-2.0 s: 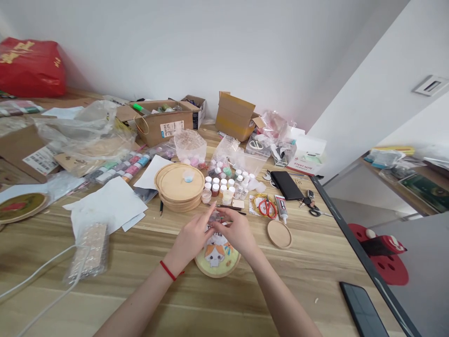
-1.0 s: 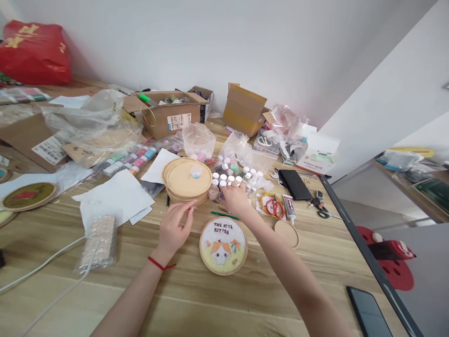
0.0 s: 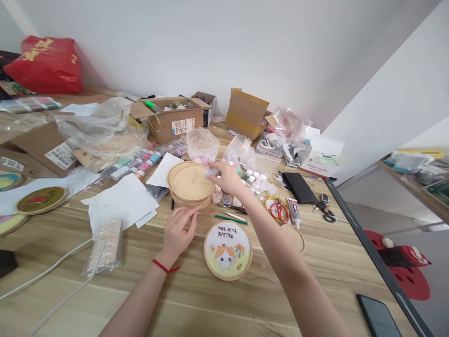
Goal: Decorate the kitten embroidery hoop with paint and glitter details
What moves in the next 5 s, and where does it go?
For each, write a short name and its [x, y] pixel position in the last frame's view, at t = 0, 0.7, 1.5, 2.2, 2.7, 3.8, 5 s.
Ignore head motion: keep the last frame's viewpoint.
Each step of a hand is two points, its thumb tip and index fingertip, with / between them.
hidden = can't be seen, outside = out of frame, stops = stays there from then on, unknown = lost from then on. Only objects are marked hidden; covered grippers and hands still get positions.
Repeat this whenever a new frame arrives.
light blue jar seal: [210, 172] [227, 197] stops
dark-handled palette knife: [237, 210] [237, 210] [240, 210] [238, 210] [238, 212] [236, 233] [271, 247]
left hand: [195, 216]/[202, 210] [194, 216]/[201, 210] [200, 217]/[206, 213] [202, 217]/[207, 214] [203, 218]/[207, 215] [217, 234]/[219, 231] [206, 212]/[208, 219]
right hand: [209, 178]/[207, 167] [228, 203]/[224, 190] [251, 215]/[246, 212] [246, 214]/[247, 211] [245, 215]/[248, 212] [249, 227]/[247, 230] [271, 238]/[271, 244]

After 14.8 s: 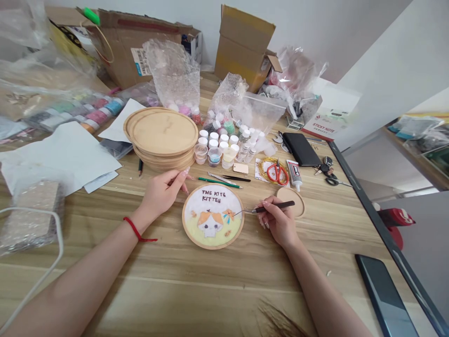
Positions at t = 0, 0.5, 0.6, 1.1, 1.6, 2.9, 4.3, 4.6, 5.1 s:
dark-handled palette knife: [264, 209] [264, 210] [264, 210] [263, 211] [264, 211] [268, 226] stops
right hand: [263, 202]/[263, 210] [264, 202]/[264, 211] [264, 203]/[265, 211] [262, 204]/[263, 212] [263, 204]/[264, 212] [267, 228]/[260, 222] [266, 229]/[259, 226] stops

